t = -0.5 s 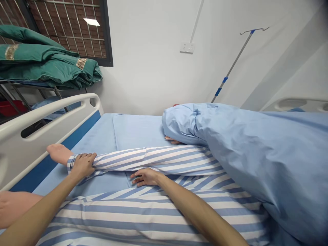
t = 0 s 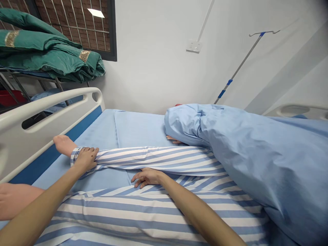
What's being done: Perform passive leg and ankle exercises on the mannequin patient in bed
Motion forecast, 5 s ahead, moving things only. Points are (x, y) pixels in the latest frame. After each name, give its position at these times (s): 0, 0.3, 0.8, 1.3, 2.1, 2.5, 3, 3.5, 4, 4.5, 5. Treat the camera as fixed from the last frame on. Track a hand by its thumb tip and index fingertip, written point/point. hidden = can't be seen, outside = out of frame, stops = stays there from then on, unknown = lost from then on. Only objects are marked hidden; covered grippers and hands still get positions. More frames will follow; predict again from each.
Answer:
mannequin leg in striped pajamas: (142, 158) (141, 159) (139, 165) stops
mannequin leg in striped pajamas: (138, 216) (138, 216) (138, 216) (139, 211) (152, 199) (163, 193) (164, 202) (137, 219) (146, 214) (157, 208) (152, 219)
left hand: (93, 160)/(98, 152) (92, 161)/(96, 152) (68, 226)/(90, 195) (46, 221)/(72, 197) (71, 221)/(89, 193) (102, 221)/(109, 197) (87, 224)/(102, 197) outside/(55, 213) (56, 242)/(78, 207) (84, 236)/(96, 206) outside/(73, 209)
right hand: (135, 178)/(135, 179) (135, 180)/(135, 179) (136, 196)/(134, 181) unknown

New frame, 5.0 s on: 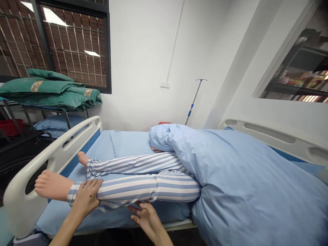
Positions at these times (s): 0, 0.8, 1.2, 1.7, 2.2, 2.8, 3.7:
mannequin leg in striped pajamas: (141, 189) (145, 186) (147, 186) (145, 189) (137, 194) (134, 196) (133, 188)
left hand: (95, 194)/(104, 181) (104, 200)/(110, 183) (110, 204)/(114, 189) (106, 203)/(111, 189) (94, 205)/(102, 191) (84, 204)/(93, 194) (86, 188)/(96, 180)
right hand: (142, 205)/(140, 201) (148, 202)/(148, 199) (149, 202)/(149, 197) (146, 202)/(146, 197) (142, 200)/(139, 203) (133, 205)/(135, 208) (130, 197)/(130, 197)

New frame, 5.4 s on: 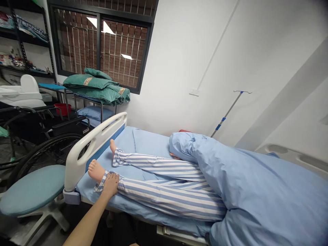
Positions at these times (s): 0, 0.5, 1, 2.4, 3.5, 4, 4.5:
left hand: (115, 187)/(118, 176) (116, 186)/(120, 175) (118, 185)/(120, 177) (117, 144)/(115, 144) (116, 143)/(112, 146) (114, 144)/(114, 144) (113, 145)/(112, 147)

